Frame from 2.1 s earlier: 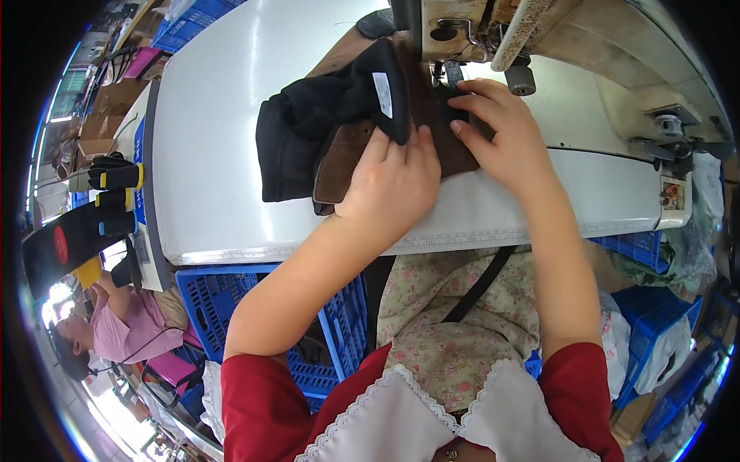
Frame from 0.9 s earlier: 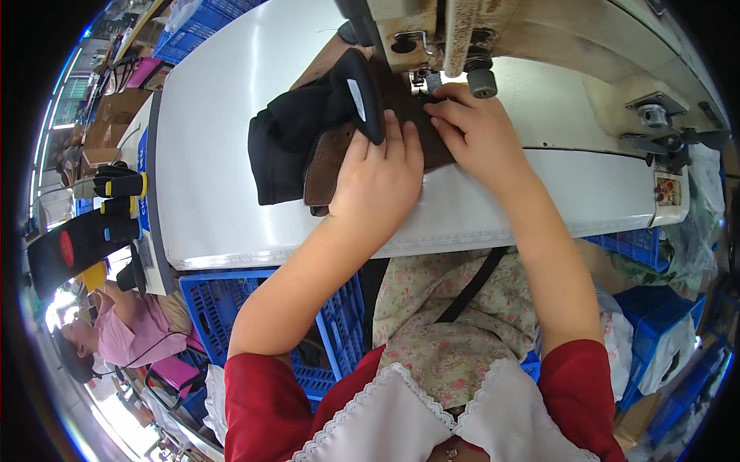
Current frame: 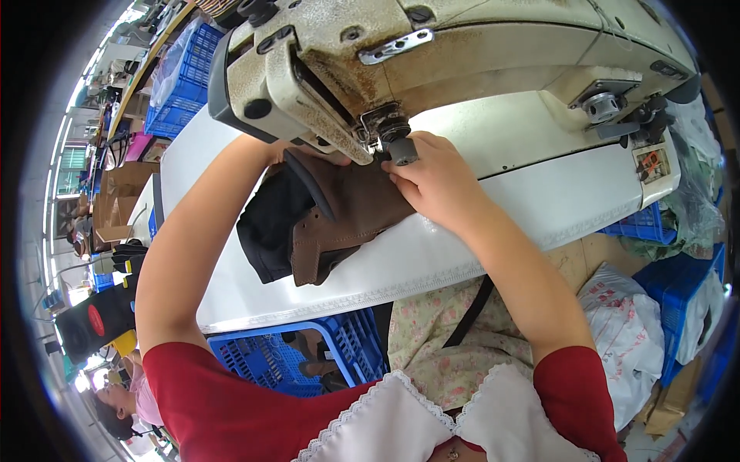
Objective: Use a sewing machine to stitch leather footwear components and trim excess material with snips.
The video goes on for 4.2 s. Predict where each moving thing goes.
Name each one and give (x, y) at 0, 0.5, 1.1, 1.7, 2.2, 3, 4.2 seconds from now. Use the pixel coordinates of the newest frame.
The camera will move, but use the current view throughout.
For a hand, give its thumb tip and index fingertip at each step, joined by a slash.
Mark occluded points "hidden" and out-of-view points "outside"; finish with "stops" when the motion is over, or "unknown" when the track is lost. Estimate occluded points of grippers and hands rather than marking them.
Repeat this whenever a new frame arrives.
brown leather shoe upper with black lining: (326, 210) (327, 213) (323, 216) (326, 221) (328, 221) (339, 214) (343, 206)
left hand: (349, 144)/(358, 106) (350, 163)/(359, 119) (345, 170)/(355, 127) (357, 169)/(360, 136) (366, 174)/(365, 133) (367, 156)/(377, 127) (365, 142)/(378, 121)
right hand: (398, 176)/(396, 171) (395, 178)/(395, 172) (396, 177)/(393, 171) (397, 180)/(394, 175) (398, 179)/(399, 177) (403, 170)/(405, 167) (405, 154)/(403, 151)

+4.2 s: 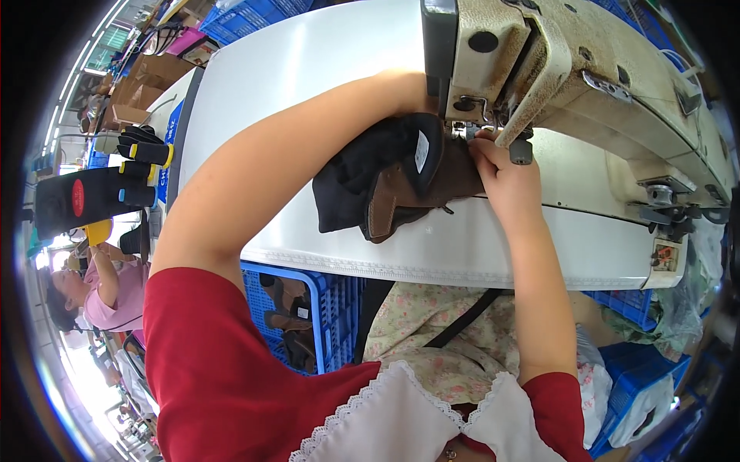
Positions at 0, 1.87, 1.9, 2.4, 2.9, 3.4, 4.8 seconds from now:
brown leather shoe upper with black lining: (395, 173) (387, 148) (387, 148) (385, 146) (387, 141) (388, 131) (384, 109)
left hand: (443, 124)/(461, 110) (437, 195)/(452, 160) (437, 196)/(451, 161) (431, 203)/(452, 163) (432, 199)/(454, 160) (430, 189)/(454, 154) (420, 167)/(447, 147)
right hand: (477, 151)/(478, 148) (489, 162)/(476, 146) (489, 162)/(476, 146) (495, 168)/(471, 146) (502, 166)/(475, 142) (498, 162)/(474, 141) (501, 149)/(477, 134)

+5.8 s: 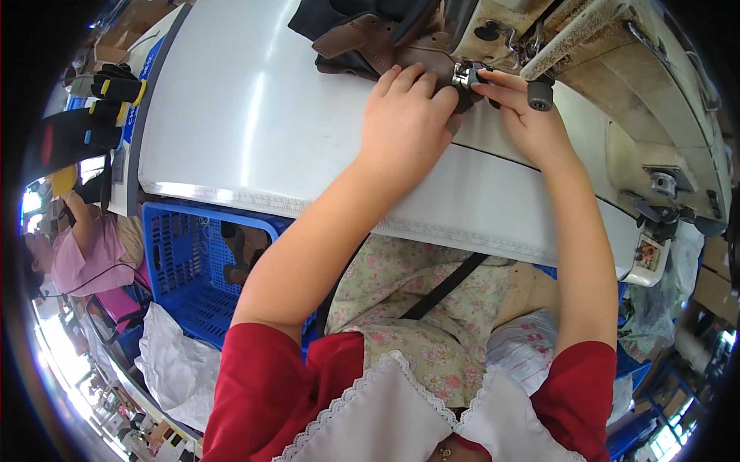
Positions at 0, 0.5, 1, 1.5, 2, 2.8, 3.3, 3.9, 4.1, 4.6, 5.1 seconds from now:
brown leather shoe upper with black lining: (387, 35) (393, 36) (400, 29) (405, 23) (405, 22) (412, 17) (407, 9) (403, 4) (402, 4) outside (370, 28)
left hand: (457, 119)/(451, 97) (456, 116)/(449, 102) (448, 110)/(446, 100) (440, 104)/(448, 98) (437, 100)/(450, 89) stops
right hand: (505, 103)/(478, 86) (503, 106)/(475, 90) (497, 108)/(474, 88) (498, 107)/(474, 85) (497, 108)/(475, 84) (496, 109)/(477, 81) (495, 110)/(475, 83) (498, 112)/(476, 85) (497, 113)/(475, 85) (497, 112)/(475, 82) (636, 261)/(639, 248)

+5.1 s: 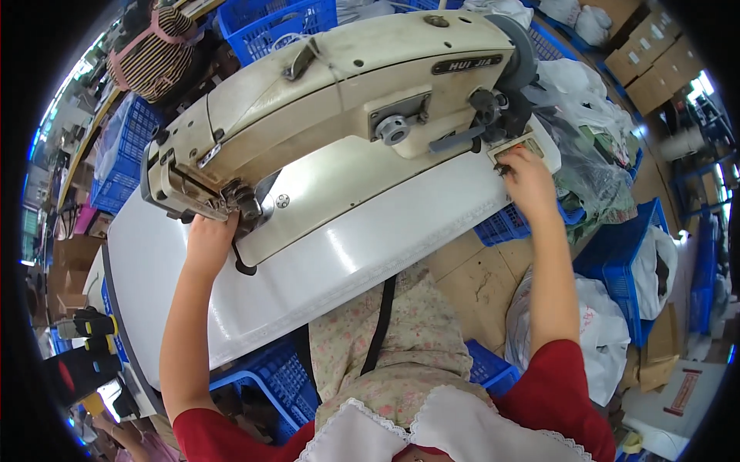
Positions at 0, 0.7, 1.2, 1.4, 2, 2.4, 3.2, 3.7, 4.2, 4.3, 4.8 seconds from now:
brown leather shoe upper with black lining: (200, 218) (204, 257) (210, 247) (209, 245) (178, 280) (175, 281) (185, 341) (189, 346) (204, 358) stops
orange-handled thread snips: (506, 165) (405, 232) (224, 243) (255, 226) (240, 257) (239, 256) (244, 278) (254, 284) (259, 310) (262, 313) (274, 320)
left hand: (226, 226)/(232, 207) (248, 261)/(234, 237) (265, 248)/(250, 228) (249, 254)/(239, 232) (222, 301)/(206, 272) (216, 304)/(202, 275) (168, 391)/(150, 360) (175, 397)/(156, 367) (181, 408)/(161, 370) (182, 410)/(164, 368) (183, 410)/(167, 366)
right hand: (507, 174)/(499, 164) (404, 208)/(384, 209) (210, 248)/(218, 197) (243, 236)/(242, 205) (258, 257)/(237, 243) (254, 258)/(239, 243) (256, 295)/(230, 266) (270, 297)/(242, 270) (284, 308)/(252, 298) (289, 310)/(256, 301) (305, 318)/(272, 311)

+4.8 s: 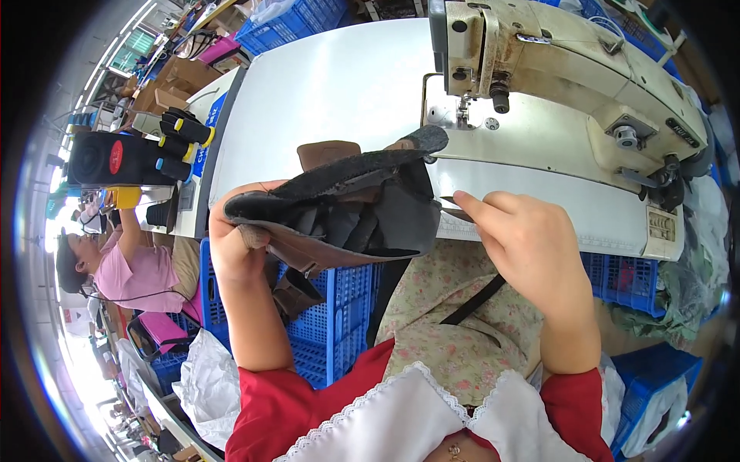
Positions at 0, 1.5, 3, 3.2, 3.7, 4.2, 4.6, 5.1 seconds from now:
brown leather shoe upper with black lining: (338, 208) (305, 228) (348, 234) (353, 242) (369, 253) (373, 257) (380, 260) (387, 247)
orange-handled thread snips: (460, 209) (471, 246) (531, 204) (521, 201) (548, 208) (540, 216) (516, 240) (501, 246)
left hand: (266, 241)/(278, 187) (214, 244)/(231, 199) (253, 272)/(266, 218) (251, 272)/(265, 218) (262, 283)/(283, 228) (268, 280)/(288, 235) (271, 287)/(296, 236) (303, 309)/(316, 247)
right hand: (490, 226)/(467, 199) (476, 264)/(461, 222) (502, 194)/(494, 204) (501, 198)/(495, 213) (517, 207)/(515, 221) (511, 218)/(501, 220) (479, 251)/(494, 262) (468, 246)/(488, 253)

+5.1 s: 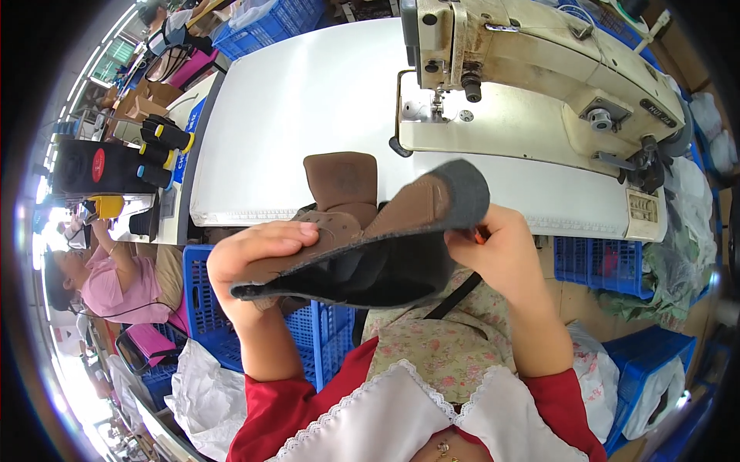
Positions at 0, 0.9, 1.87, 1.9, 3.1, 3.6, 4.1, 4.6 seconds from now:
brown leather shoe upper with black lining: (364, 240) (381, 297) (381, 306) (382, 307) (409, 315) (403, 314) (392, 320) (273, 312)
orange-handled thread snips: (480, 234) (460, 220) (465, 232) (466, 233) (466, 250) (447, 268) (503, 259) (492, 211)
left hand: (283, 305)/(293, 243) (393, 242)/(403, 225) (399, 261)/(399, 243) (399, 264)/(399, 246) (409, 287)/(400, 270) (418, 281)/(407, 266) (413, 280)/(408, 257) (232, 274)/(228, 264)
right hand: (446, 236)/(467, 242) (441, 240)/(446, 212) (437, 253)/(452, 238) (438, 256)/(452, 241) (498, 259)/(485, 232) (490, 271)/(469, 248) (463, 280)/(469, 254) (443, 222)/(442, 206)

